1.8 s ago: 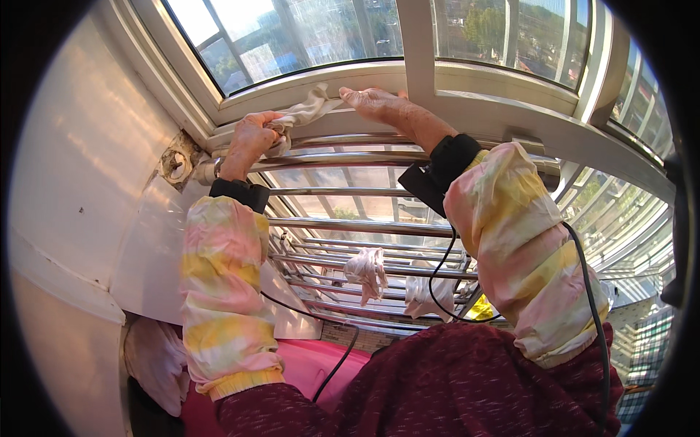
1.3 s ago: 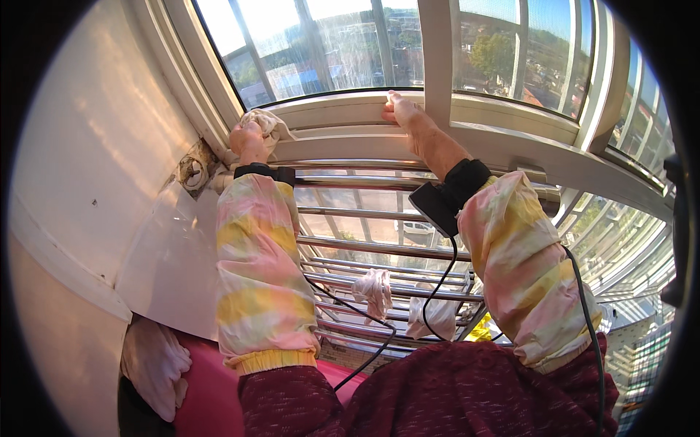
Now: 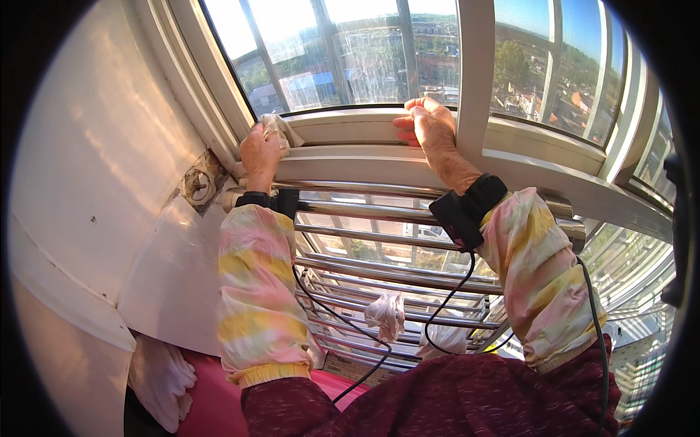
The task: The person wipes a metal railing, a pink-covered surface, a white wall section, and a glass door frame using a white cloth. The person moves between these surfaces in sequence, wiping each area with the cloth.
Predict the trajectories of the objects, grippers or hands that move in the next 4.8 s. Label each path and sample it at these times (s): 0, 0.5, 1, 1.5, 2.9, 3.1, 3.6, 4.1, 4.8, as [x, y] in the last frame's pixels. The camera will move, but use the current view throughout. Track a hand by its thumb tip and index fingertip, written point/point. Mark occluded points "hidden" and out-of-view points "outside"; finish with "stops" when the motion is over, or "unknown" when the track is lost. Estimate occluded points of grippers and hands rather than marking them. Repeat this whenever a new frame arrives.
white cleaning cloth: [277, 131] [261, 129] [357, 131] [310, 145] [360, 159] [320, 138] [341, 142] [283, 124] [393, 163]
left hand: [271, 131]/[265, 126] [261, 128]/[248, 122] [365, 151]/[366, 130] [315, 159]/[307, 138] [344, 155]/[350, 158] [288, 110]/[311, 115] [280, 109]/[307, 118] [293, 140]/[284, 118] [394, 167]/[405, 152]
right hand: [414, 106]/[404, 108] [407, 99]/[400, 97] [408, 87]/[395, 94] [414, 84]/[389, 94] [361, 107]/[351, 131] [364, 102]/[347, 112] [361, 123]/[356, 127] [385, 91]/[367, 117] [413, 77]/[389, 97]

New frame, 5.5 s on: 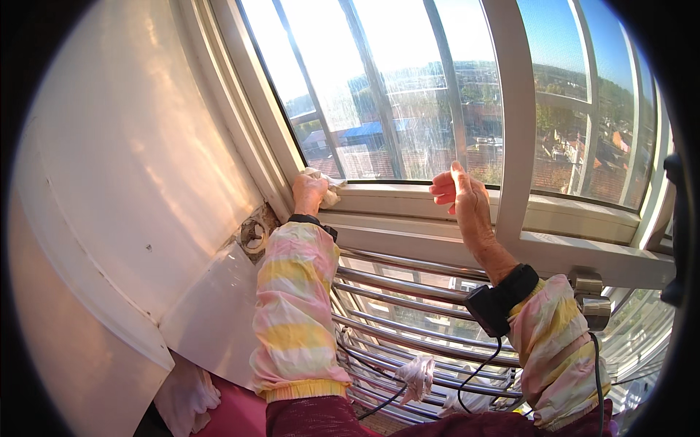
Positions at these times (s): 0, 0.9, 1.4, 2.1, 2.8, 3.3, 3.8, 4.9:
white cleaning cloth: [323, 186] [310, 148] [362, 102] [430, 174] [386, 217] [518, 277] [518, 272] [521, 282]
sliding window screen panel: [585, 109] [585, 109] [585, 109] [585, 109] [585, 109] [585, 109] [583, 86] [513, 111]
left hand: [325, 181]/[320, 183] [302, 136]/[293, 124] [349, 117]/[365, 98] [420, 184]/[432, 176] [360, 208]/[369, 191] [505, 271]/[516, 255] [496, 195]/[458, 183] [403, 200]/[376, 182]
right hand: [459, 164]/[436, 185] [452, 167]/[432, 193] [452, 168]/[432, 193] [458, 179]/[453, 193] [439, 204]/[420, 227] [515, 295]/[520, 251] [530, 281]/[519, 258] [531, 289]/[523, 264]

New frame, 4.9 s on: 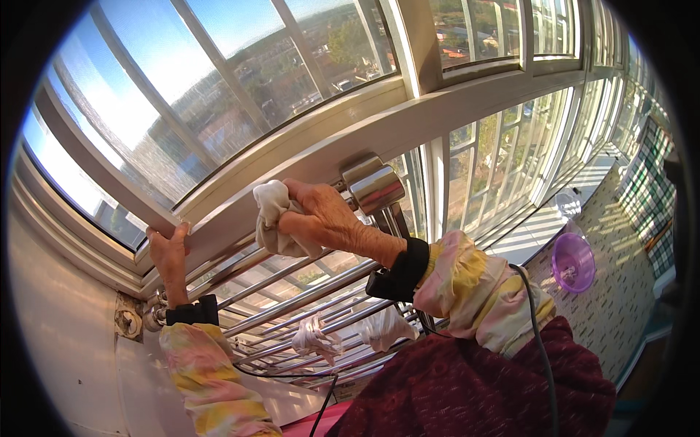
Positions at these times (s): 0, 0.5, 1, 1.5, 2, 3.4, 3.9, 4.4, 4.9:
white cleaning cloth: [280, 219] [277, 217] [347, 167] [293, 173] [412, 107] [427, 162] [407, 290] [374, 339] [382, 391]
sliding window screen panel: [217, 90] [208, 91] [169, 225] stops
left hand: [183, 222]/[162, 222] [169, 223]/[141, 220] [244, 215]/[236, 200] [261, 207]/[248, 185] [259, 213]/[228, 188] [239, 219]/[233, 199] [312, 293]/[340, 262] [370, 372]/[369, 361] [402, 419]/[377, 399]
right hand: [284, 220]/[279, 202] [281, 218]/[276, 205] [347, 173]/[336, 134] [311, 171]/[291, 163] [426, 107]/[412, 100] [434, 155]/[423, 141] [401, 244]/[376, 266] [376, 292]/[353, 318] [382, 371]/[365, 371]

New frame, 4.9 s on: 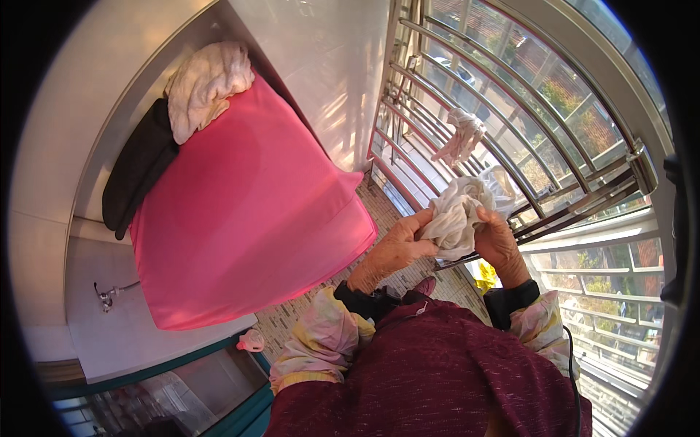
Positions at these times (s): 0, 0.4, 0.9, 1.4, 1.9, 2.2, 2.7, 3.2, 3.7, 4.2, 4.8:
white cleaning cloth: [457, 216] [388, 248] [364, 272] [319, 309] [315, 331] [316, 325] [324, 292] [239, 308] [158, 274] [219, 229] [200, 236]
left hand: [435, 249]/[449, 213] [348, 269]/[354, 234] [326, 307]/[345, 281] [289, 327]/[306, 294] [293, 344]/[300, 313] [291, 334]/[302, 306] [292, 314]/[304, 288] [227, 318]/[219, 301] [178, 276]/[168, 275] [204, 236]/[189, 220] [179, 275]/[166, 265]
right hand: [481, 209]/[465, 192] [425, 243]/[411, 224] [383, 266]/[375, 251] [381, 292]/[370, 286] [352, 329]/[336, 301] [351, 328]/[343, 303] [341, 277]/[322, 269] [249, 288]/[254, 266] [282, 201]/[288, 165] [274, 196]/[279, 157] [218, 251]/[199, 240]

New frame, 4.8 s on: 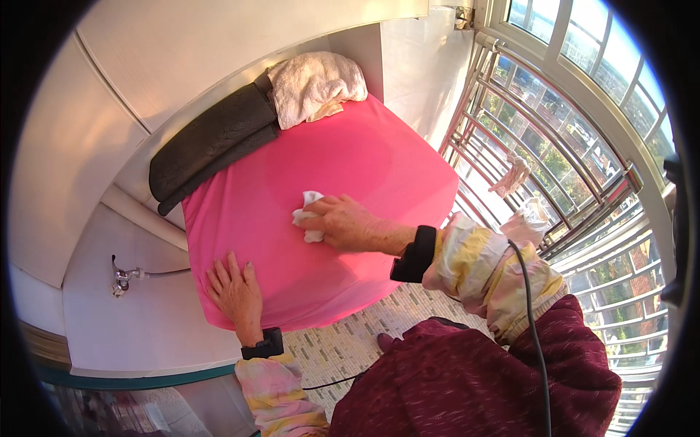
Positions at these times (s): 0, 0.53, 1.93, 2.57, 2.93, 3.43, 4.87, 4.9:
white cleaning cloth: [312, 216] [360, 120] [277, 219] [201, 385] [229, 403] [221, 382] [149, 409] [148, 408]
left hand: [248, 265]/[227, 253] [262, 255]/[238, 243] [296, 232]/[259, 204] [192, 398]/[181, 380] [222, 408]/[212, 392] [209, 398]/[201, 372] [144, 410]/[138, 404] [144, 408]/[137, 402]
right hand: [320, 239]/[300, 224] [368, 131]/[353, 124] [315, 228]/[296, 202] [325, 209]/[319, 196] [323, 214]/[315, 200] [294, 356]/[272, 347] [89, 373]/[88, 372] [81, 368]/[79, 367]

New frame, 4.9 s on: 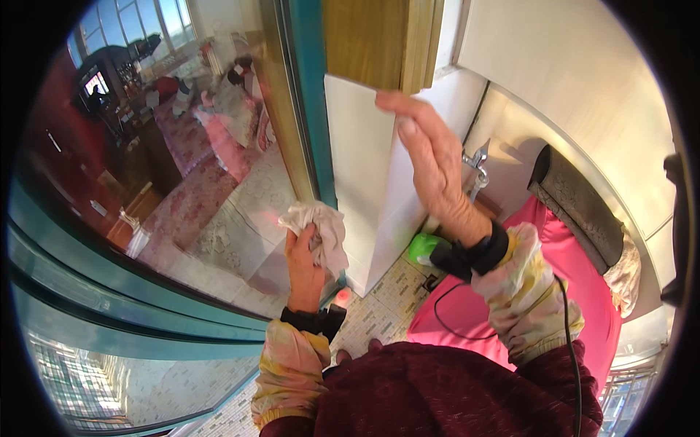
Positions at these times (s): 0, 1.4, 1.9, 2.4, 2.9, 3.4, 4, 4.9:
white cleaning cloth: [319, 233] [354, 212] [381, 191] [348, 82] [355, 175] [355, 214] [349, 203] [354, 254]
left hand: [310, 222]/[307, 204] [349, 204]/[343, 197] [383, 198]/[375, 175] [357, 113]/[353, 75] [353, 194]/[348, 163] [355, 219]/[343, 196] [352, 206]/[340, 194] [352, 235]/[352, 230]
right hand: [409, 124]/[389, 112] [422, 95]/[375, 98] [438, 98]/[394, 82] [403, 125]/[385, 109] [401, 122]/[385, 109] [404, 123]/[385, 111] [402, 123]/[382, 111] [381, 219]/[385, 190]

